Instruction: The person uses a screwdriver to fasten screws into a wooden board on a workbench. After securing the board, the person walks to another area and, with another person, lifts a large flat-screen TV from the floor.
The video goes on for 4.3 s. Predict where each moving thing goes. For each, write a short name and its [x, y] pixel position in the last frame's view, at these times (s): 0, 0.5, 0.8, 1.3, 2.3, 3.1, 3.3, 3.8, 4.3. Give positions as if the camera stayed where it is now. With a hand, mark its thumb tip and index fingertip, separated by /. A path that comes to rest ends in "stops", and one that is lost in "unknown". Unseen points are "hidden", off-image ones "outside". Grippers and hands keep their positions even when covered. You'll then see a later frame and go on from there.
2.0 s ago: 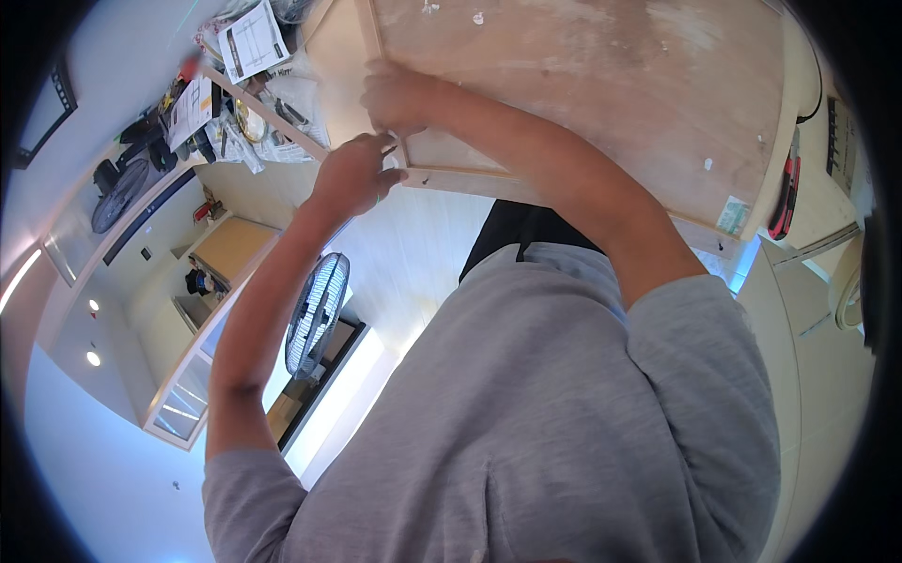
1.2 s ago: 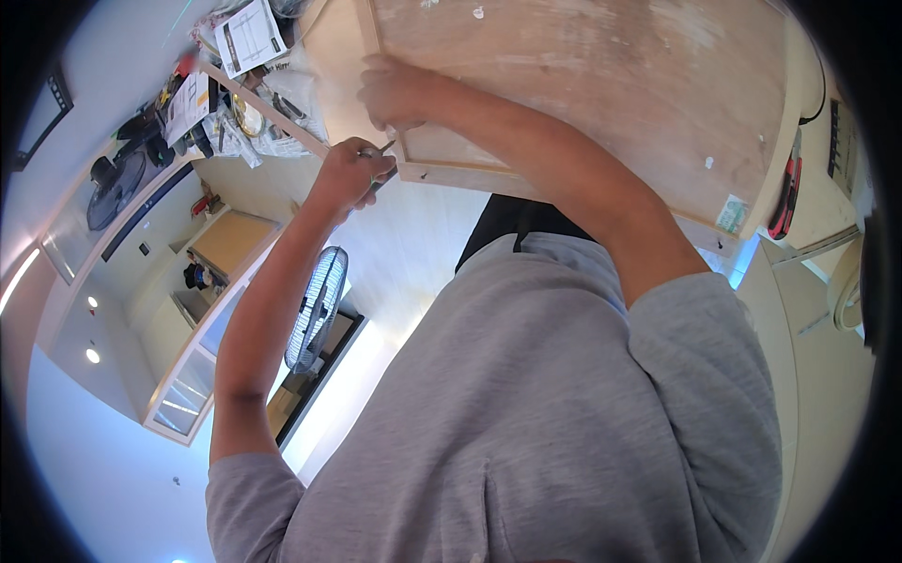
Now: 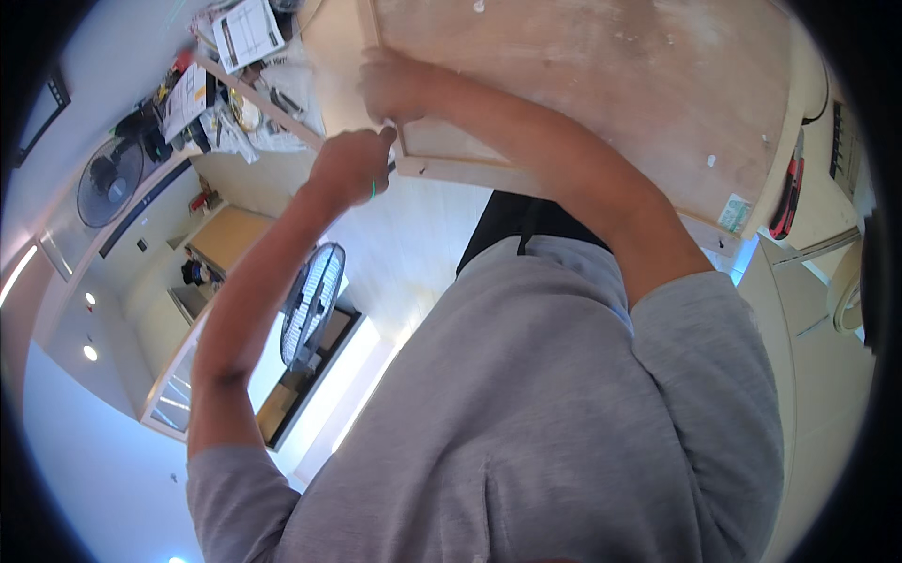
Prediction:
stubby black-handled screwdriver: [378, 146] [383, 145] [378, 146] [377, 147] [375, 149] [375, 143] [386, 139] [374, 153] [422, 231]
framed wooden board: [578, 83] [578, 88] [575, 88] [577, 88] [577, 92] [577, 82] [578, 84] [596, 62] [575, 59]
left hand: [380, 165]/[380, 140] [385, 158]/[379, 146] [391, 156]/[377, 140] [383, 165]/[376, 150] [396, 159]/[382, 158] [395, 149]/[383, 145] [388, 150]/[382, 145] [380, 172]/[376, 145] [428, 235]/[431, 218]
right hand: [388, 113]/[387, 116] [389, 115]/[390, 118] [385, 115]/[387, 116] [385, 117]/[389, 117] [385, 120]/[387, 122] [389, 115]/[387, 120] [391, 114]/[388, 120] [405, 101]/[391, 117] [422, 101]/[418, 109]

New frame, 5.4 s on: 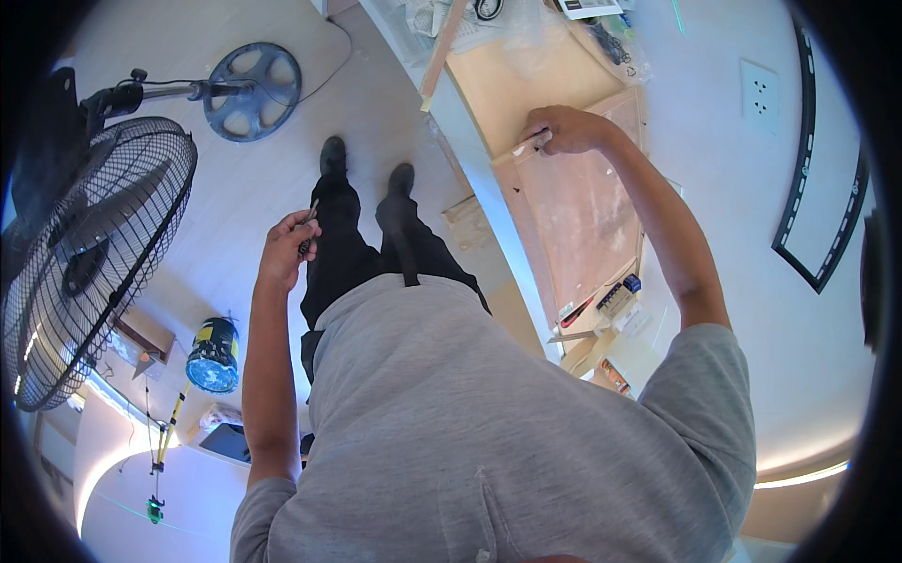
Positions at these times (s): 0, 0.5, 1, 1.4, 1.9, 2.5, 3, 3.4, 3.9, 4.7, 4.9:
stubby black-handled screwdriver: [307, 232] [312, 219] [347, 214] [406, 198] [378, 188] [499, 108] [539, 78] [535, 81] [537, 82] [543, 84] [549, 88]
left hand: [313, 223]/[315, 214] [317, 211]/[319, 204] [355, 208]/[353, 196] [420, 189]/[414, 176] [396, 180]/[391, 171] [499, 121]/[494, 110] [535, 99]/[524, 87] [528, 105]/[523, 86] [530, 106]/[526, 84] [537, 111]/[528, 90] [544, 115]/[540, 92]
right hand: [547, 154]/[527, 142] [531, 157]/[520, 137] [520, 151]/[512, 136] [515, 148]/[508, 137] [518, 161]/[531, 130] [542, 295]/[554, 286] [551, 294]/[556, 286] stops

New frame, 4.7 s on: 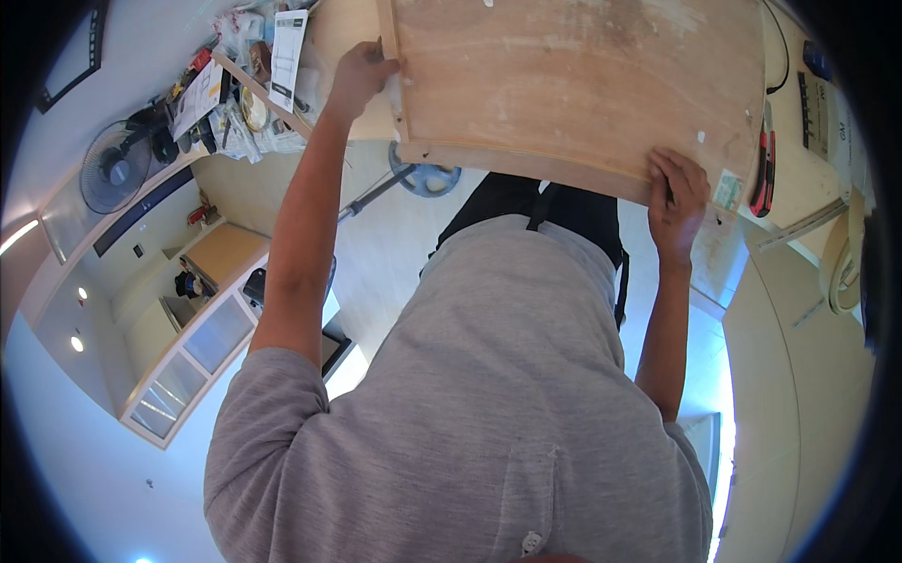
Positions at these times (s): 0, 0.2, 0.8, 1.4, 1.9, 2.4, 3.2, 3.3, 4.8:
stubby black-handled screwdriver: [376, 52] [376, 50] [377, 39] [379, 39] [379, 31] [376, 29] [350, 68] [351, 83] [424, 167]
framed wooden board: [571, 70] [571, 54] [576, 53] [576, 52] [570, 69] [570, 65] [572, 67] [569, 66] [554, 55]
left hand: [403, 62]/[392, 58] [407, 57]/[392, 49] [409, 47]/[395, 39] [411, 48]/[396, 39] [408, 47]/[394, 38] [406, 45]/[391, 35] [403, 44]/[399, 39] [388, 59]/[388, 53] [415, 147]/[415, 135]
right hand: [660, 171]/[656, 158] [660, 172]/[657, 160] [656, 171]/[655, 160] [656, 171]/[657, 158] [658, 168]/[658, 155] [659, 166]/[659, 154] [666, 178]/[669, 163] [668, 180]/[674, 162] [592, 186]/[570, 147]

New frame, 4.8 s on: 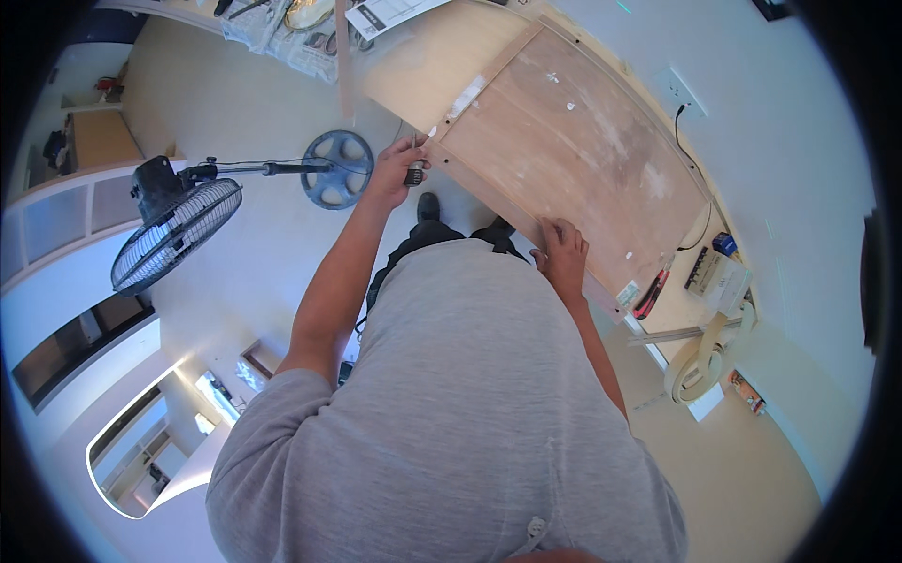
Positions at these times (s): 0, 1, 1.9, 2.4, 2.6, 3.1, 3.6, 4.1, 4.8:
stubby black-handled screwdriver: [414, 169] [453, 117] [408, 164] [403, 170] [404, 172] [414, 165] [416, 163] [412, 167] [405, 153]
framed wooden board: [578, 162] [580, 106] [673, 77] [671, 76] [640, 98] [589, 165] stops
left hand: [424, 149]/[426, 140] [454, 89]/[494, 67] [415, 143]/[431, 140] [410, 150]/[423, 149] [413, 152]/[427, 149] [427, 141]/[436, 142] [434, 150]/[434, 146] [430, 148]/[430, 145] [427, 140]/[428, 140]
right hand: [536, 255]/[542, 221] [678, 255]/[683, 211] [778, 176]/[781, 146] [775, 173]/[777, 143] [737, 222]/[738, 174] [577, 275]/[582, 241] [555, 258]/[556, 235] [550, 261]/[553, 240] [544, 251]/[545, 232]

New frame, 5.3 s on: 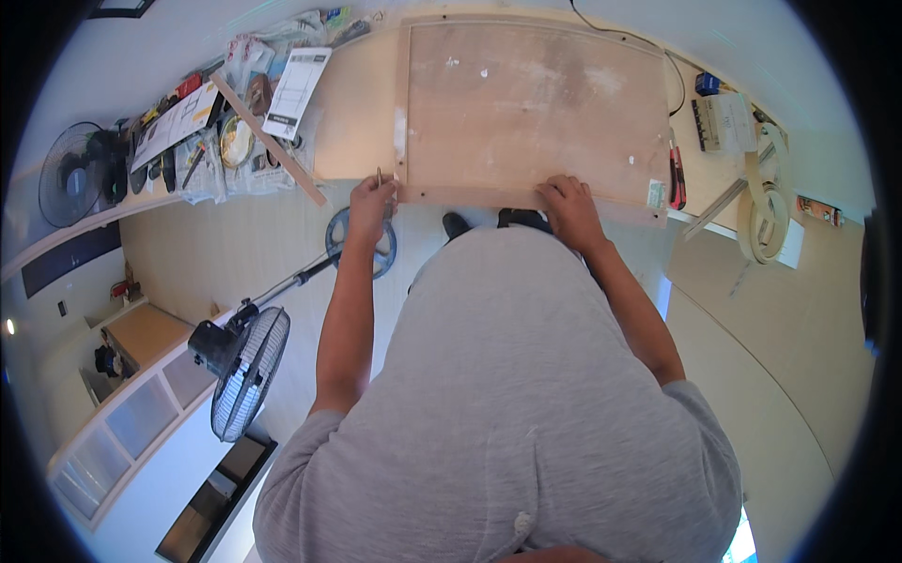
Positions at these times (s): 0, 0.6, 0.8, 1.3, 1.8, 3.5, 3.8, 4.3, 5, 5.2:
stubby black-handled screwdriver: [381, 183] [378, 182] [379, 181] [377, 182] [379, 179] [386, 120] [384, 116] [386, 114] [383, 115] [379, 115]
framed wooden board: [536, 113] [528, 123] [526, 125] [523, 127] [518, 132] [534, 125] [532, 119] [533, 121] [530, 121] [525, 124]
left hand: [395, 182]/[394, 180] [395, 179]/[392, 181] [396, 180]/[391, 180] [397, 182]/[385, 177] [397, 181]/[381, 176] [410, 127]/[385, 125] stops
right hand: [553, 208]/[542, 190] [551, 213]/[539, 189] [550, 212]/[538, 190] [549, 214]/[537, 190] [548, 212]/[537, 191] [507, 171]/[495, 160] [506, 168]/[494, 156] [506, 168]/[493, 156] [503, 170]/[491, 155] [516, 166]/[509, 154]

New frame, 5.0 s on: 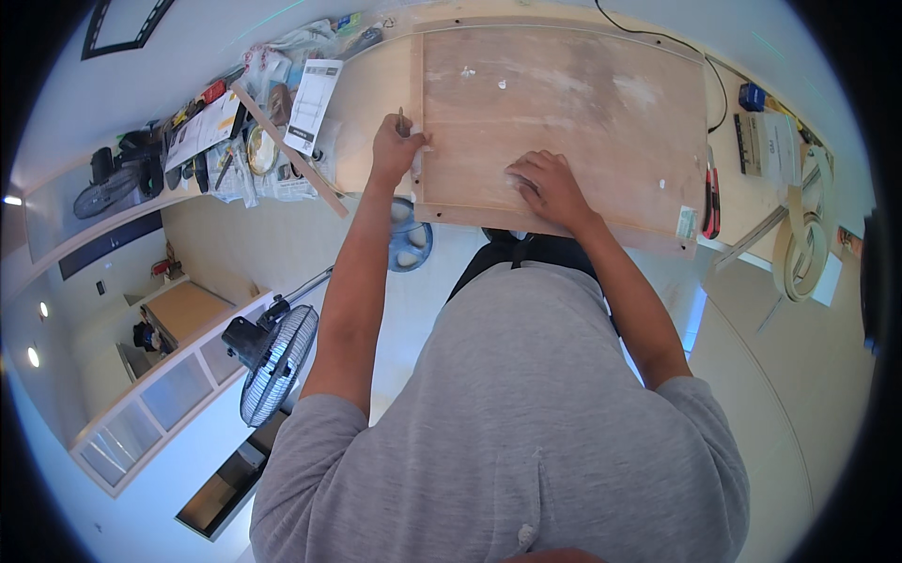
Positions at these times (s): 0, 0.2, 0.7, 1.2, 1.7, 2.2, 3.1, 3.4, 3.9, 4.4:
stubby black-handled screwdriver: [403, 125] [399, 126] [395, 127] [394, 127] [395, 124] [371, 119] [379, 117] [358, 118] [368, 163] [414, 202]
framed wooden board: [561, 127] [555, 129] [555, 131] [546, 125] [550, 122] [523, 114] [541, 113] [539, 114] stops
left hand: [427, 135]/[408, 128] [425, 135]/[407, 130] [421, 137]/[403, 132] [418, 136]/[402, 132] [421, 133]/[404, 128] [396, 129]/[379, 125] [401, 126]/[381, 126] [382, 118]/[373, 124] [375, 145]/[378, 139] [426, 202]/[423, 193]
right hand: [524, 188]/[512, 173] [537, 185]/[530, 173] [686, 176]/[695, 155] [684, 170]/[696, 153] [687, 164]/[698, 151] [659, 153]/[669, 141] [673, 182]/[682, 164] [677, 181]/[685, 165] [745, 224]/[753, 215] [784, 138]/[775, 127]

